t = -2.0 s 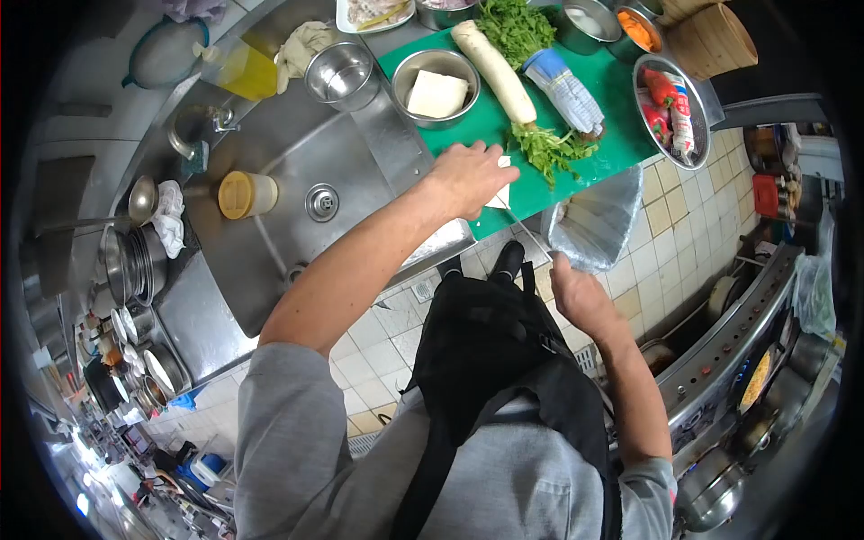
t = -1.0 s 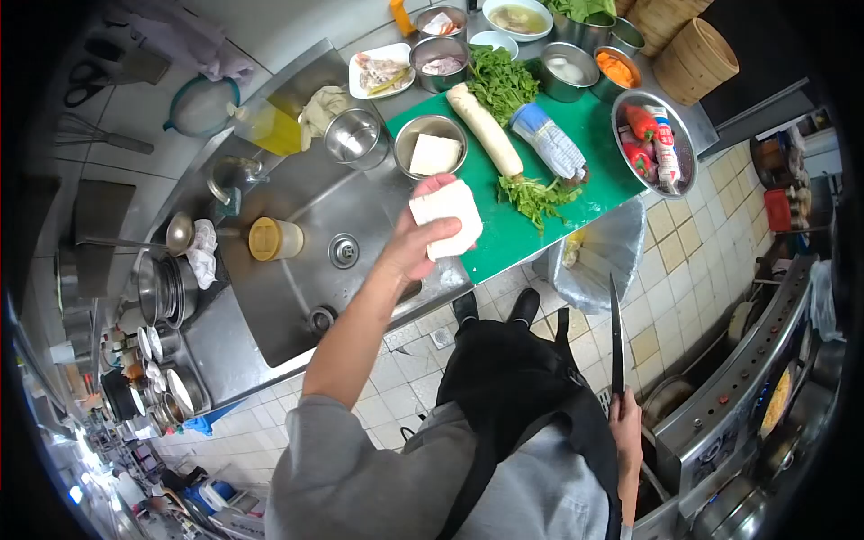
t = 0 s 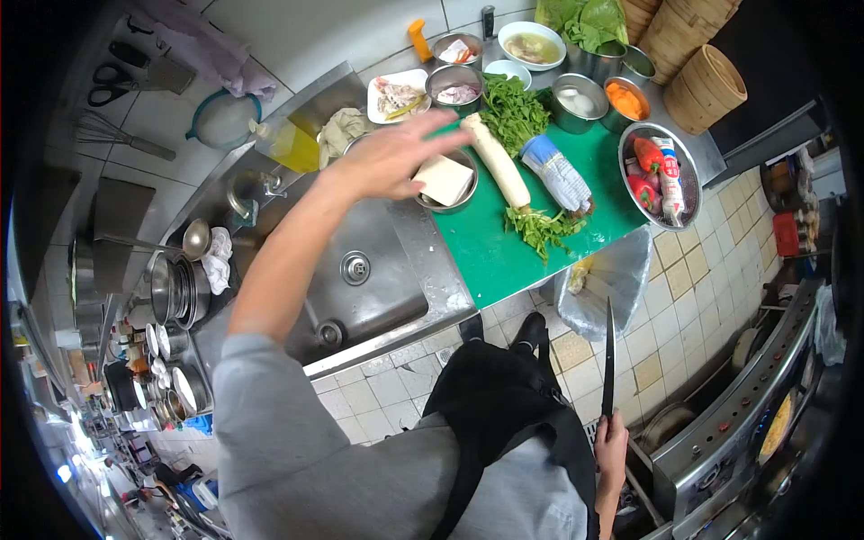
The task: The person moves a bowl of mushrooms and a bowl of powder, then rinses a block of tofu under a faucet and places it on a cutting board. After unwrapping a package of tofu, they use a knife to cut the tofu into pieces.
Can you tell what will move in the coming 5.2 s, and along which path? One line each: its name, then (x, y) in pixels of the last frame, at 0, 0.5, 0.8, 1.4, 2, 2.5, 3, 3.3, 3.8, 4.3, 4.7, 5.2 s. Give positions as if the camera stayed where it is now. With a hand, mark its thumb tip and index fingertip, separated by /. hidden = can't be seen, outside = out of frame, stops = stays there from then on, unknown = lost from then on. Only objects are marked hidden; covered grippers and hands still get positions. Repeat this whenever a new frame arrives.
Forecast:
large kitchen knife with black handle: (609, 367) (617, 346) (638, 345) (579, 303) (527, 271) (519, 290) (472, 220) (459, 207) (467, 216) stops
square white tofu block: (444, 180) (444, 180) (441, 179) (385, 297) (245, 343) (220, 344) stops
steel bowl of tofu: (445, 182) (443, 180) (442, 180) (388, 295) (249, 342) (227, 341) stops
curved steel faucet: (239, 189) (239, 189) (239, 189) (239, 189) (239, 189) (239, 189) (239, 189) (239, 189) (265, 178) (231, 189) stops
left hand: (422, 176)/(459, 143) (451, 209)/(429, 193) (452, 205)/(427, 199) (400, 321)/(383, 323) (265, 351)/(258, 359) (240, 341)/(224, 357) (309, 335)/(294, 323) (310, 332)/(303, 325) (277, 194)/(284, 192) (271, 203)/(280, 202) (226, 329)/(211, 336) (237, 346)/(227, 359)
right hand: (605, 414)/(605, 418) (619, 398)/(619, 397) (631, 396)/(632, 395) (598, 353)/(596, 331) (549, 321)/(542, 301) (533, 340)/(534, 318) (507, 279)/(495, 241) (503, 261)/(485, 227) (487, 279)/(478, 254) (463, 311)/(460, 290) (435, 289)/(431, 275) (428, 297)/(424, 283)

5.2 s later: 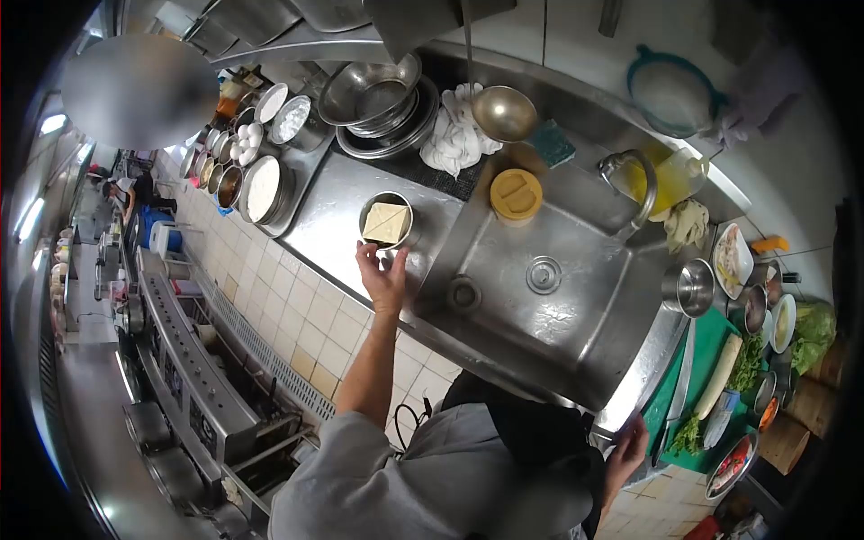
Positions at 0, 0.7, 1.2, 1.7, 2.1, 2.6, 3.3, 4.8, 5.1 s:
square white tofu block: (385, 223) (547, 247) (589, 256) (580, 252) (579, 255) (475, 229) (371, 220) stops
steel bowl of tofu: (387, 221) (548, 248) (588, 256) (580, 252) (580, 254) (477, 229) (378, 223) stops
small shiny steel bowl: (690, 288) (690, 288) (690, 288) (690, 288) (690, 288) (690, 288) (663, 280) (592, 267) (596, 259)
left hand: (404, 246)/(375, 243) (528, 274)/(520, 259) (570, 284)/(564, 268) (560, 281)/(557, 265) (561, 282)/(556, 266) (467, 262)/(459, 251) (377, 257)/(348, 242) (579, 294)/(571, 277) (580, 285)/(577, 269)
right hand: (630, 425)/(636, 413) (621, 424)/(628, 409) (614, 433)/(619, 423) (614, 428)/(621, 415) (617, 422)/(623, 408) (639, 381)/(651, 359) (652, 311)/(655, 294) (611, 359)/(608, 369) (610, 357)/(619, 348)

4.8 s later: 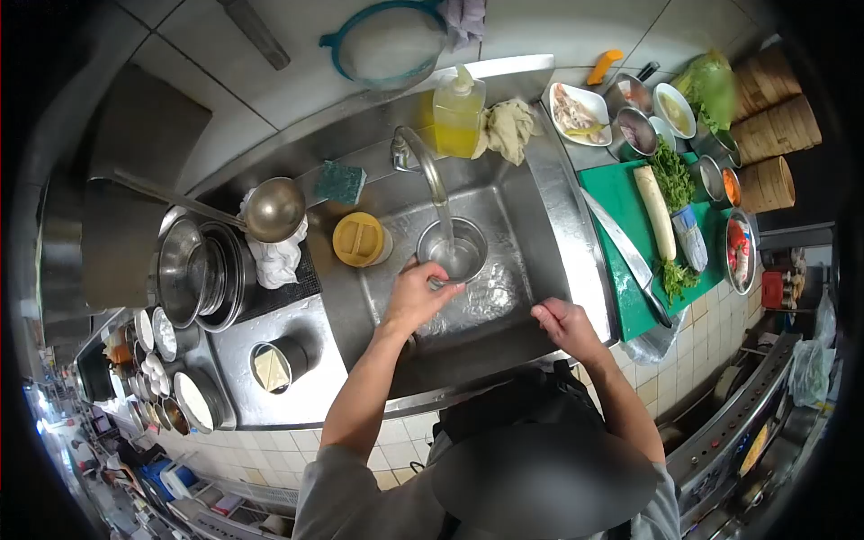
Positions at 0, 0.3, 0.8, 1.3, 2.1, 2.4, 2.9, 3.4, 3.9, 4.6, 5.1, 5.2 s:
small shiny steel bowl: (452, 251) (449, 242) (454, 245) (463, 243) (633, 184) stops
tofu tube with red, white and blue wrapper: (744, 255) (744, 255) (744, 255) (744, 255) (744, 255) (744, 255) (744, 255) (744, 251) (757, 256) (612, 316) (596, 308) (606, 298)
left hand: (459, 286)/(442, 278) (453, 278)/(439, 268) (459, 282)/(444, 272) (441, 273)/(429, 241) (418, 231)/(418, 189) (416, 294)/(403, 253) (448, 334)/(443, 307) (552, 387)/(545, 364) (620, 380)/(613, 352) (617, 302)/(611, 291) (592, 305)/(576, 293) (598, 305)/(582, 290)
right hand: (537, 308)/(543, 315) (533, 309)/(535, 293) (492, 256)/(502, 232) (493, 249)/(490, 215) (645, 204)/(653, 186) (655, 208)/(658, 200) (747, 276)/(751, 270) (744, 259)/(754, 242) (761, 264)/(765, 250) (669, 324)/(674, 293) (663, 315)/(664, 285) (671, 323)/(671, 296)

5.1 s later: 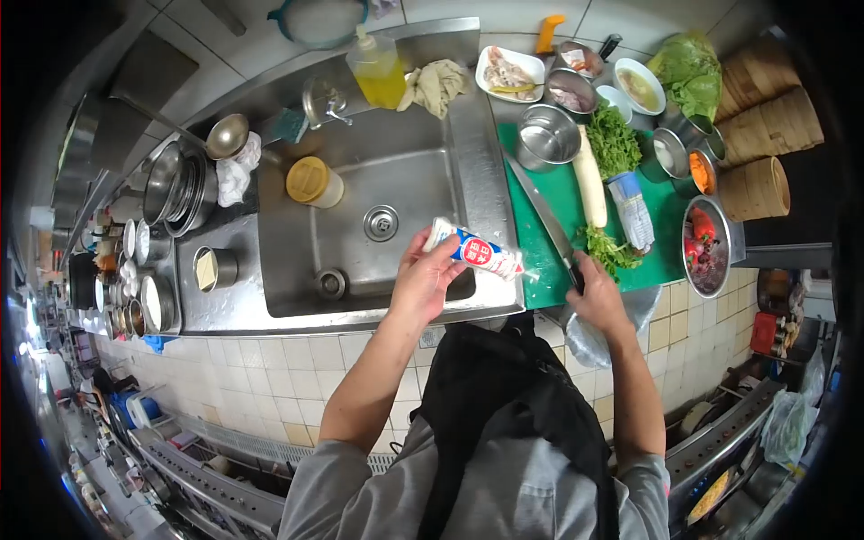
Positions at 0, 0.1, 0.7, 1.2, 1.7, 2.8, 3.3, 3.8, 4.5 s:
large kitchen knife with black handle: (548, 223) (559, 230) (631, 271) (622, 288) (613, 289) (579, 273) (582, 272) (573, 275) (574, 279)
tofu tube with red, white and blue wrapper: (477, 251) (493, 245) (546, 252) (554, 240) (530, 242) (551, 238) (553, 234) stops
left hand: (453, 235)/(445, 225) (466, 240)/(455, 226) (536, 279)/(516, 253) (554, 255)/(543, 215) (533, 251)/(523, 223) (542, 248)/(532, 215) (541, 251)/(542, 225) (537, 245)/(540, 217) (542, 246)/(547, 225)
right hand: (577, 287)/(581, 251) (585, 297)/(588, 265) (625, 348)/(631, 328) (621, 352)/(622, 334) (618, 353)/(617, 343) (600, 344)/(603, 335) (600, 344)/(603, 332) (596, 343)/(598, 327) (594, 348)/(598, 331)

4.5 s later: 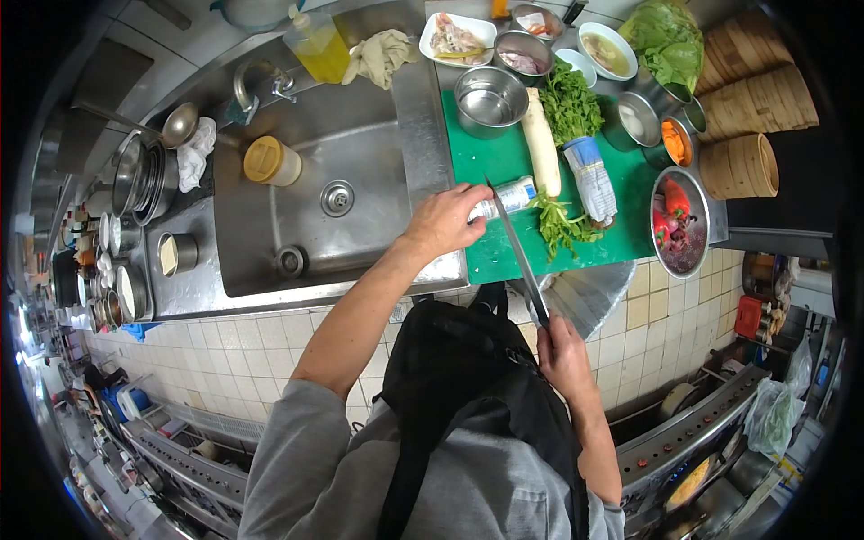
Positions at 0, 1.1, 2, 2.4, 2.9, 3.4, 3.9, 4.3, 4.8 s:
large kitchen knife with black handle: (518, 252) (514, 250) (499, 236) (449, 222) stops
tofu tube with red, white and blue wrapper: (497, 201) (481, 202) (448, 212) (536, 224) (540, 221) (539, 220) (534, 223) (530, 224) (525, 228)
left hand: (480, 216)/(486, 194) (474, 214)/(475, 184) (426, 179)/(429, 182) (503, 174)/(517, 193) (506, 172)/(525, 190) (506, 177)/(517, 191) (504, 180)/(517, 192) (499, 182)/(509, 192) (498, 173)/(505, 190)
right hand: (542, 330)/(546, 311) (527, 309)/(535, 305) (543, 251)/(548, 225) (571, 227)/(566, 208) (575, 233)/(578, 227) (563, 228)/(570, 216) (562, 219)/(569, 213) (552, 221)/(560, 213) (544, 223)/(548, 208)

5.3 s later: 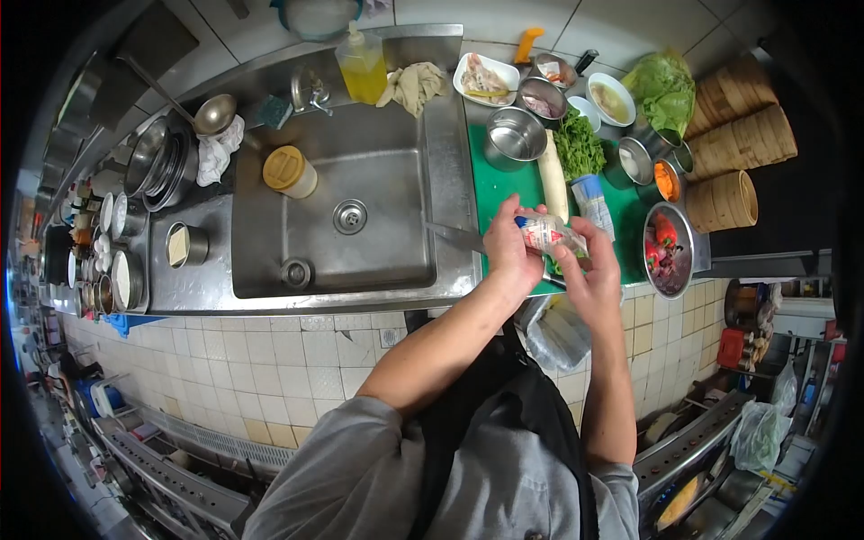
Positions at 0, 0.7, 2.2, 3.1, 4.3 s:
large kitchen knife with black handle: (467, 239) (467, 239) (467, 239) (468, 249) (421, 270)
tofu tube with red, white and blue wrapper: (543, 232) (526, 218) (381, 256) (363, 238) (359, 221)
left hand: (513, 192)/(518, 204) (501, 181)/(503, 190) (364, 226)/(380, 229) (331, 213)/(355, 212) (325, 195)/(345, 194)
right hand: (559, 240)/(572, 223) (538, 225)/(546, 214) (578, 303)/(586, 279) (505, 320)/(503, 296) (458, 329)/(452, 301)

